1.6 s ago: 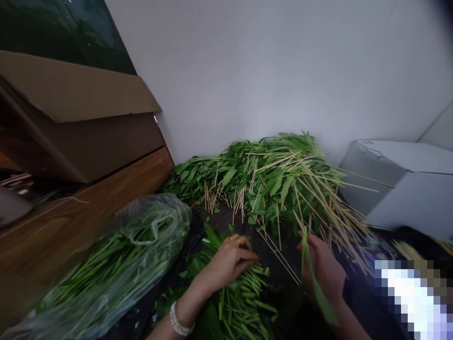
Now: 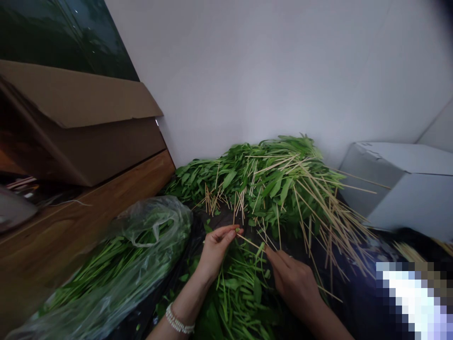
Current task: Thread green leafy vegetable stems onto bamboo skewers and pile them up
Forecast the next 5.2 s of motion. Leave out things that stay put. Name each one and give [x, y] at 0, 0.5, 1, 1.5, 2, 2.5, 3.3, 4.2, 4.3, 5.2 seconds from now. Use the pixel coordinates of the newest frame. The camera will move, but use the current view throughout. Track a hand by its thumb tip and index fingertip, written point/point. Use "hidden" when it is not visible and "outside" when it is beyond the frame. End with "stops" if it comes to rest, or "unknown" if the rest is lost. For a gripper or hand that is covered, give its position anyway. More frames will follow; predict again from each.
bamboo skewer: [265, 250] [265, 252] [265, 252] [265, 253] [266, 252] [265, 254] [284, 245] [269, 247] stops
leafy green stem: [256, 277] [256, 279] [255, 279] [254, 280] [254, 280] [254, 281] [275, 271] [261, 279] stops
leafy green stem: [225, 261] [225, 261] [225, 261] [225, 263] [225, 262] [225, 262] [253, 258] [245, 269] stops
left hand: [237, 232]/[238, 227] [239, 234]/[239, 229] [236, 230]/[236, 226] [239, 234]/[240, 228] [239, 234]/[239, 231] [246, 239]/[244, 239] [259, 262]/[266, 257] [242, 234]/[243, 227] [241, 233]/[244, 228] [237, 232]/[238, 231]
right hand: [277, 261]/[263, 248] [275, 261]/[263, 248] [274, 261]/[263, 250] [273, 263]/[262, 250] [274, 262]/[263, 248] [276, 264]/[262, 250] [287, 251]/[279, 240] [279, 258]/[267, 246] stops

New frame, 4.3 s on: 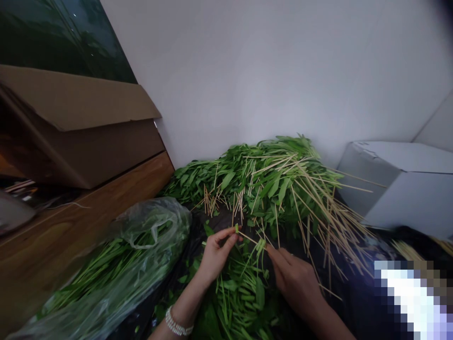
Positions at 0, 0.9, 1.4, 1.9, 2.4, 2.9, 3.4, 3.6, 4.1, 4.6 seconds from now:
bamboo skewer: [267, 247] [265, 249] [265, 251] [263, 252] [297, 240] [291, 240] [267, 249] [265, 250] stops
leafy green stem: [259, 280] [257, 280] [257, 280] [256, 282] [298, 273] [283, 267] [260, 281] [256, 281] [254, 283] [253, 283]
leafy green stem: [243, 270] [242, 271] [242, 271] [243, 272] [263, 253] [255, 253] hidden hidden hidden hidden
leafy green stem: [222, 264] [221, 266] [220, 268] [221, 271] [269, 262] [261, 258] [241, 265] [238, 264] stops
left hand: [239, 234]/[242, 229] [236, 233]/[236, 232] [237, 236]/[237, 236] [244, 242]/[243, 244] [241, 249]/[250, 257] [257, 266]/[257, 264] [233, 231]/[235, 228] [233, 231]/[234, 227] [235, 233]/[235, 230] [241, 238]/[240, 236]
right hand: [277, 258]/[265, 247] [275, 259]/[263, 247] [275, 260]/[264, 248] [275, 264]/[261, 251] [299, 246]/[291, 237] [295, 247]/[287, 239] [280, 259]/[265, 247] [276, 261]/[263, 249] [275, 264]/[260, 249] [274, 265]/[259, 251]

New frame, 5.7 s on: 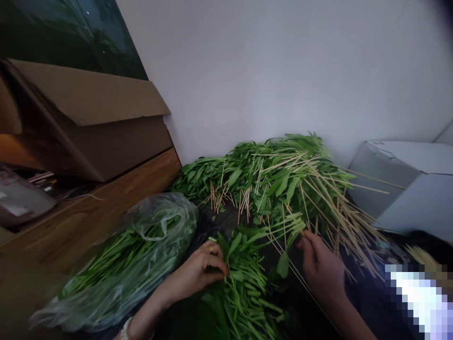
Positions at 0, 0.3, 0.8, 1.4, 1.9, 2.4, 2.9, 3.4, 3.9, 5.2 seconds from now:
bamboo skewer: [306, 231] [285, 242] [275, 246] [272, 246] [272, 245] [272, 246] [271, 248] [271, 247] hidden [276, 247]
leafy green stem: [285, 256] [270, 266] [262, 271] [261, 272] [261, 272] [260, 272] [260, 273] [260, 275] hidden [269, 282]
leafy green stem: [226, 276] [228, 223] [239, 233] [238, 234] [238, 234] [239, 234] [239, 236] [244, 245] hidden hidden
left hand: [226, 276]/[230, 278] [230, 218]/[231, 213] [245, 226]/[244, 222] [245, 228]/[244, 225] [244, 226]/[243, 225] [245, 228]/[243, 226] [245, 229]/[244, 226] [253, 237]/[251, 236] [258, 256]/[263, 258] [239, 223]/[239, 218]
right hand: [303, 242]/[299, 233] [288, 251]/[281, 241] [284, 255]/[272, 244] [282, 256]/[270, 244] stops

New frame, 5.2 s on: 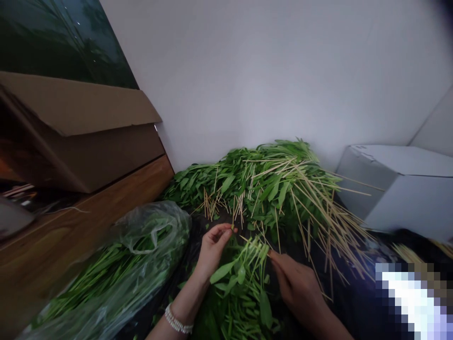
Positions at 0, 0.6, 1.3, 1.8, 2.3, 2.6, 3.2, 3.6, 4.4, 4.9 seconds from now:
bamboo skewer: [269, 254] [266, 253] [265, 253] [263, 256] [305, 237] [333, 230] [334, 230] [327, 233] [321, 234] [319, 236]
leafy green stem: [263, 292] [260, 290] [259, 290] [256, 291] [303, 269] [331, 273] [323, 269] [314, 270] [308, 272] [306, 273]
left hand: [232, 231]/[232, 226] [236, 235]/[237, 231] [238, 237]/[238, 231] [242, 241]/[241, 242] [258, 264]/[266, 252] [259, 274]/[267, 258] [226, 239]/[237, 224] [252, 260]/[263, 254] [251, 265]/[256, 266] [222, 227]/[226, 213]
right hand: [277, 265]/[265, 254] [278, 265]/[262, 253] [276, 265]/[263, 253] [275, 267]/[262, 254] [305, 244]/[299, 240] [322, 240]/[315, 240] [326, 242]/[317, 241] [319, 243]/[312, 244] [316, 244]/[309, 245] [314, 245]/[307, 246]

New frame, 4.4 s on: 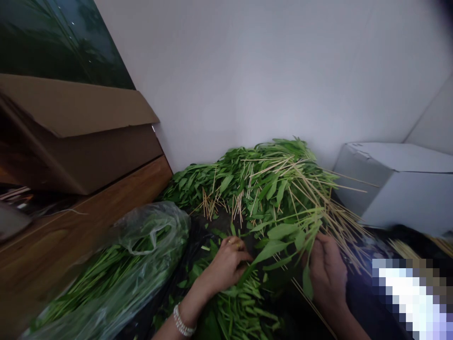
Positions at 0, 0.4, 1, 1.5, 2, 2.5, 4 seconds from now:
bamboo skewer: [319, 231] [317, 233] [263, 253] [263, 254] [262, 254] [262, 255] [261, 226]
leafy green stem: [306, 269] [305, 269] [257, 287] [257, 287] [257, 288] [256, 288] [241, 242]
leafy green stem: hidden [223, 237] [223, 255] [223, 257] [223, 257] [225, 257] hidden
left hand: [251, 264]/[255, 264] [221, 226]/[224, 213] [233, 232]/[233, 229] [235, 235]/[235, 232] [235, 233]/[235, 233] [237, 236]/[237, 234] [236, 239]/[232, 228]
right hand: [314, 241]/[307, 242] [312, 242]/[305, 244] [270, 263]/[258, 253] [270, 262]/[258, 253] [270, 263]/[258, 252] [271, 263]/[258, 253] [280, 248]/[275, 250]

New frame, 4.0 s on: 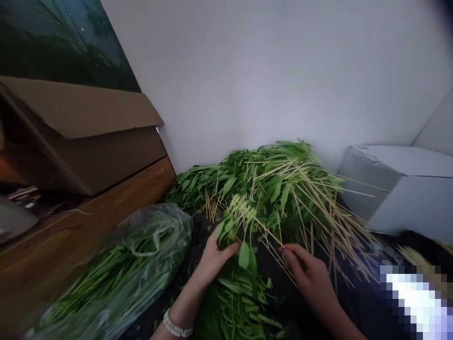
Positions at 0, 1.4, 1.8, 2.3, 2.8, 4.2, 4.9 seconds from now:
bamboo skewer: [265, 230] [266, 227] [236, 183] [269, 146] [277, 151] hidden hidden
left hand: [240, 242]/[236, 231] [285, 258]/[290, 254] [247, 197]/[249, 199] [264, 153]/[265, 157] [272, 154]/[272, 148] [255, 259]/[258, 262] [245, 242]/[246, 238]
right hand: [285, 252]/[279, 254] [290, 265]/[285, 254] [283, 270]/[287, 245] [273, 275]/[264, 254] [276, 269]/[270, 249] [283, 263]/[283, 269] [281, 261]/[273, 254]

